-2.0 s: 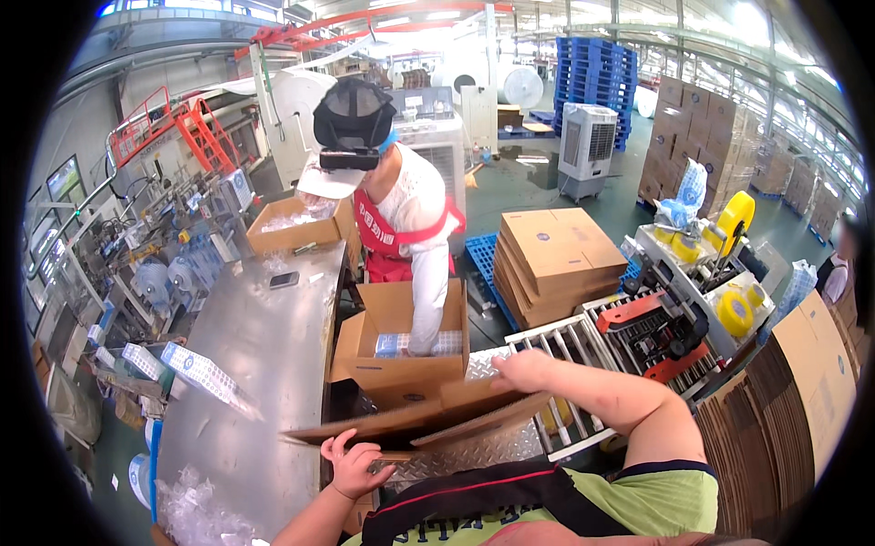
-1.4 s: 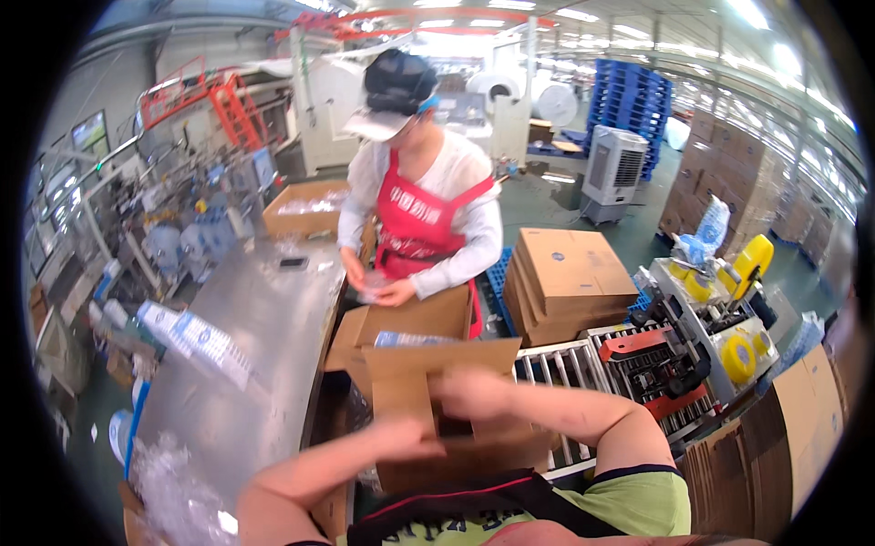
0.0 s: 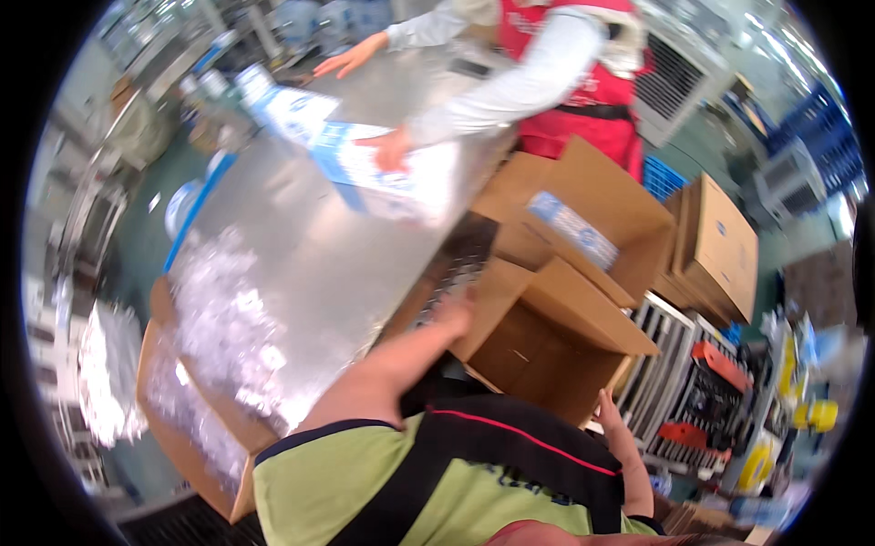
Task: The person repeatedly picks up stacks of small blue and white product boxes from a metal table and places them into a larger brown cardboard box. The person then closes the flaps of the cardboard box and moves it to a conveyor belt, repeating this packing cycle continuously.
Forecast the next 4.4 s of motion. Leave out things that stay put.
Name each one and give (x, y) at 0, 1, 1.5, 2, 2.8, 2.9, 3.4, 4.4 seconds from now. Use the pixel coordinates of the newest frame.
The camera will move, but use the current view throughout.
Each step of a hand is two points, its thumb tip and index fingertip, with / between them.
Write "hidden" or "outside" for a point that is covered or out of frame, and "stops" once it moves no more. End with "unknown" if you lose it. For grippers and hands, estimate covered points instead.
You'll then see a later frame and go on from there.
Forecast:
brown cardboard box: (547, 348) (519, 304) (513, 301) (517, 300) (403, 209) stops
blue and white product pack: hidden (284, 119) (284, 119) (284, 119) (351, 114) (349, 120) (340, 135) (328, 171)
blue and white product pack: hidden hidden hidden (204, 92) (204, 92) (260, 96) (288, 161) (301, 202)
blue and white product pack: hidden hidden hidden hidden (178, 74) (178, 74) (178, 74) (269, 94)
left hand: (472, 299)/(460, 286) (353, 325)/(331, 303) (316, 332)/(304, 321) (284, 287)/(286, 278) (366, 108)/(360, 95) (341, 92)/(329, 86) (387, 226)/(381, 183) (311, 118)/(330, 94)
right hand: (598, 396)/(611, 387) (565, 357)/(584, 330) (563, 351)/(594, 323) (561, 355)/(594, 330) (412, 175)/(419, 131) (416, 178)/(426, 132) (403, 169)/(405, 131) (373, 224)/(385, 183)

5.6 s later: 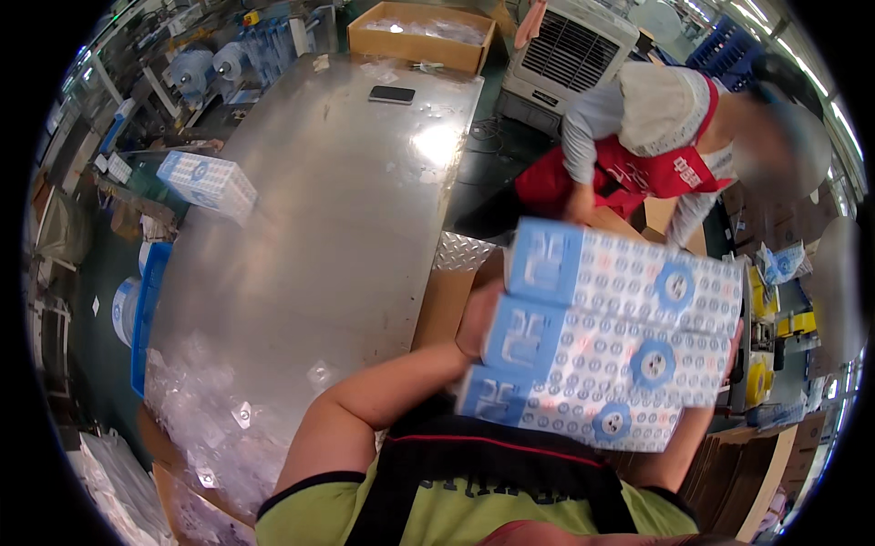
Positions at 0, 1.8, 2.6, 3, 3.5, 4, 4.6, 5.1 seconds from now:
blue and white product pack: (608, 352) (513, 340) (513, 343) (513, 343) hidden hidden hidden hidden
blue and white product pack: (571, 409) (507, 373) (508, 373) (508, 373) hidden hidden hidden hidden
blue and white product pack: (625, 277) (518, 303) (516, 308) (516, 308) hidden hidden hidden hidden
blue and white product pack: (205, 184) (205, 184) (205, 184) (205, 184) (259, 163) (223, 270) (400, 213) (559, 298)
blue and white product pack: (119, 168) (119, 168) (119, 168) (119, 168) (199, 189) (245, 308) (398, 291) (562, 339)
blue and white product pack: hidden (162, 192) (162, 192) (162, 192) (183, 200) (272, 356) (428, 372) (534, 385)
small clear plastic hooks: (321, 374) (317, 361) (501, 319) hidden hidden hidden hidden hidden
left hand: (495, 283)/(523, 285) (328, 359)/(317, 348) (490, 300)/(500, 301) (292, 253)/(271, 241) (229, 214)/(193, 201) (358, 368)/(372, 335) (305, 266)/(329, 253) (473, 324)/(461, 290)
right hand: (716, 304)/(694, 283) (535, 363)/(531, 325) (565, 322)/(567, 303) (417, 253)/(405, 216) (285, 197)/(325, 152) (367, 258)/(344, 207) (543, 225)/(503, 226) (589, 339)/(603, 300)

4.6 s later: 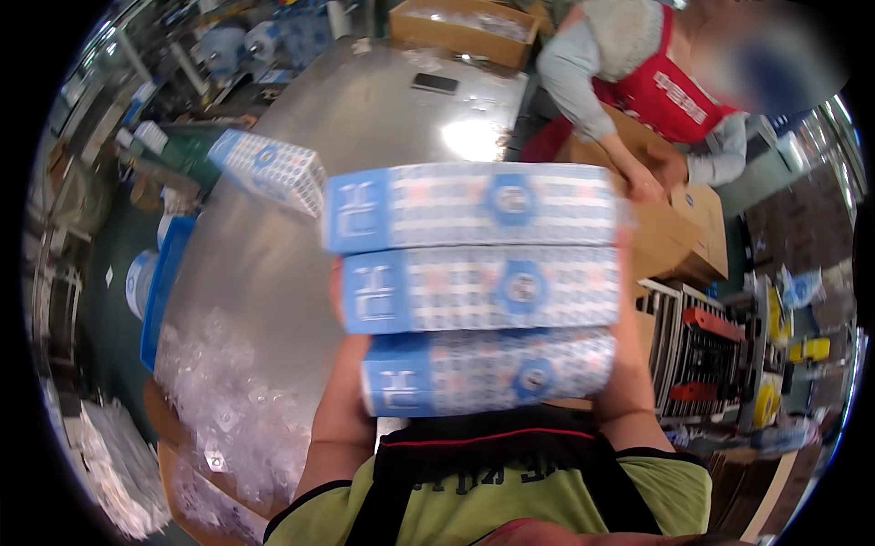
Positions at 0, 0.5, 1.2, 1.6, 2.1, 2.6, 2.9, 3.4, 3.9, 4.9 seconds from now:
brown cardboard box: (547, 326) (547, 326) (547, 326) (547, 326) (574, 359) (602, 353) (596, 358) (693, 356) (727, 348) (760, 391)
blue and white product pack: (472, 205) (586, 301) (575, 307) (567, 307) (600, 323) (600, 323) hidden hidden hidden hidden
blue and white product pack: (479, 288) (586, 343) (582, 345) (570, 341) (604, 355) (604, 355) hidden hidden hidden hidden
blue and white product pack: (485, 371) (567, 386) (527, 388) (516, 385) (537, 390) hidden hidden hidden hidden hidden
left hand: (348, 251)/(372, 239) (510, 320)/(500, 286) (499, 360)/(505, 303) (500, 362)/(504, 307) (489, 312)/(469, 287) (541, 368)/(551, 320) (520, 332)/(500, 298) (630, 345)/(616, 326) (684, 341)/(678, 327) (537, 360)/(535, 344)
right hand: (590, 228)/(550, 225) (618, 344)/(634, 306) (569, 404)/(576, 360) (549, 377)/(574, 329) (635, 387)/(658, 381) (592, 345)/(609, 321) (585, 374)/(606, 354) (660, 354)/(670, 341) (711, 348)/(716, 343) (759, 503)/(761, 507)

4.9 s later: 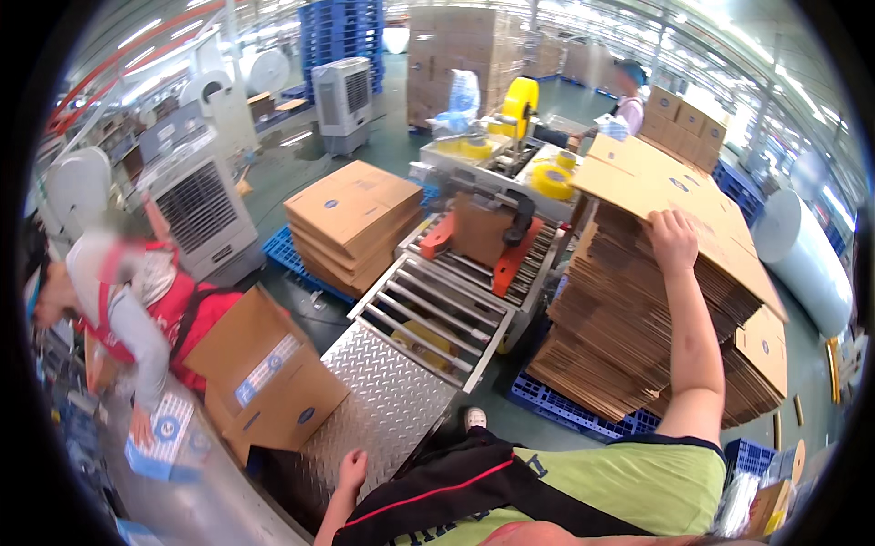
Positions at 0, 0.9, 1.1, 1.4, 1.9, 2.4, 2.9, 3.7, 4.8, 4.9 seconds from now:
brown cardboard box: (677, 205) (336, 427) (336, 409) (339, 388) (349, 407) (331, 456) (382, 396) (346, 432) stops
left hand: (369, 451)/(359, 444) (302, 476)/(283, 469) (321, 463)/(289, 442) (332, 454)/(324, 460) (385, 438)/(359, 417) (291, 488)/(265, 496) (327, 445)/(309, 440) (312, 515)/(312, 507) outside outside
right hand: (646, 228)/(653, 227) (396, 333)/(379, 306) (378, 348)/(382, 327) (377, 304)/(353, 280) (354, 392)/(330, 389) (383, 367)/(373, 351) (371, 438)/(356, 427) (393, 405)/(386, 372) (386, 410)/(370, 375) (385, 409)/(370, 375)

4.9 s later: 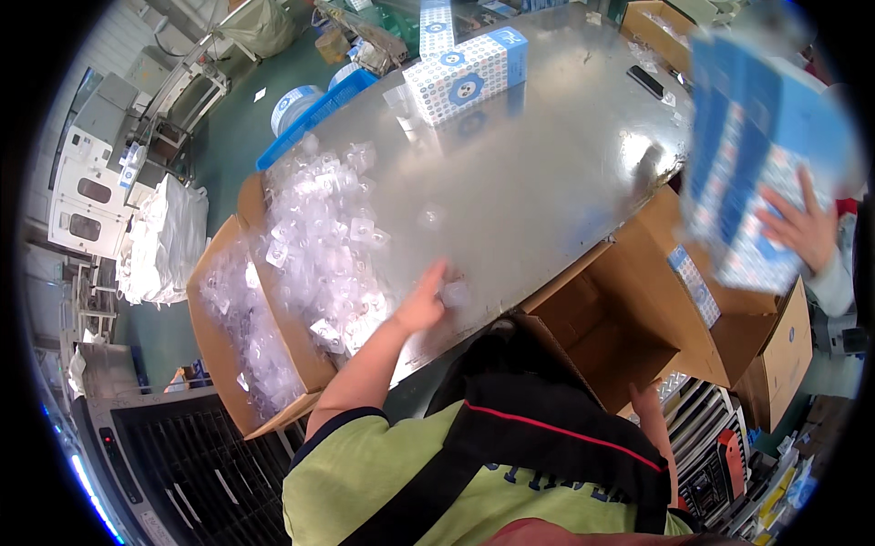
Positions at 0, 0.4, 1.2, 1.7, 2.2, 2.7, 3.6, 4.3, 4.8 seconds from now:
brown cardboard box: (608, 328) (601, 330) (619, 342) (616, 334) stops
blue and white product pack: (465, 75) (465, 75) (465, 75) (465, 75) (508, 42) (530, 116) (677, 322) (639, 314) (637, 315)
blue and white product pack: (436, 25) (436, 25) (436, 25) (436, 25) (477, 48) (511, 153) (651, 356) (616, 340) (614, 341)
blue and white product pack: hidden outside outside (429, 4) (448, 67) (496, 202) (621, 392) (591, 366) (591, 367)
small clear plastic hooks: (455, 293) (417, 276) (417, 276) (417, 276) (417, 276) (417, 276) (417, 276) (417, 276) (442, 276)
left hand: (432, 301)/(443, 259) (416, 291)/(424, 256) (409, 106)/(387, 87) (459, 65)/(420, 38) (511, 167)/(503, 116) (423, 115)/(444, 116) (609, 288)/(612, 280) (588, 335)/(618, 297) (460, 283)/(452, 262)
right hand: (630, 385)/(663, 376) (629, 385)/(663, 376) (634, 368)/(651, 375) (509, 145)/(539, 139) (533, 95)/(568, 90) (624, 166)/(617, 159) (714, 395)/(706, 386) (601, 375)/(641, 337) (611, 364)/(635, 330)

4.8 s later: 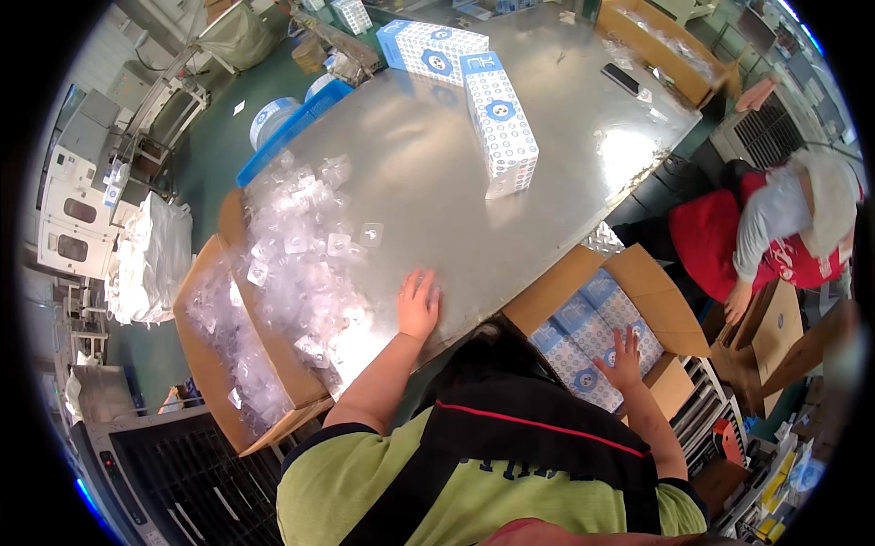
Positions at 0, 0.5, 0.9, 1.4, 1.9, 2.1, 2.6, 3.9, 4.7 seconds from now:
brown cardboard box: (602, 334) (602, 334) (602, 334) (602, 334) (602, 334) (602, 334) hidden (615, 366) (609, 370)
blue and white product pack: (499, 123) (499, 123) (499, 105) (510, 83) (492, 164) (512, 177) (697, 290) (633, 337) hidden
blue and white product pack: (431, 49) (431, 49) (431, 49) (457, 64) (462, 187) (484, 210) (660, 337) (610, 363) hidden
blue and white product pack: (350, 14) (350, 14) (350, 14) (425, 50) (433, 205) (467, 248) (617, 372) (581, 389) hidden
small clear plastic hooks: (424, 284) (595, 332) hidden hidden hidden hidden hidden hidden hidden
left hand: (439, 292)/(429, 272) (595, 330)/(600, 318) (466, 95)/(452, 79) (451, 85)/(430, 64) (482, 289)/(510, 263) (386, 168)/(396, 162) (576, 234)/(595, 257) (568, 282)/(547, 251) (588, 322)/(588, 286)
right hand: (595, 363)/(619, 328) (645, 299)/(663, 273) (493, 158)/(526, 116) (479, 99)/(527, 77) (547, 199)/(553, 143) (598, 186)/(585, 177) (776, 370)/(762, 336) (660, 438)/(684, 438) (614, 407)/(636, 398)

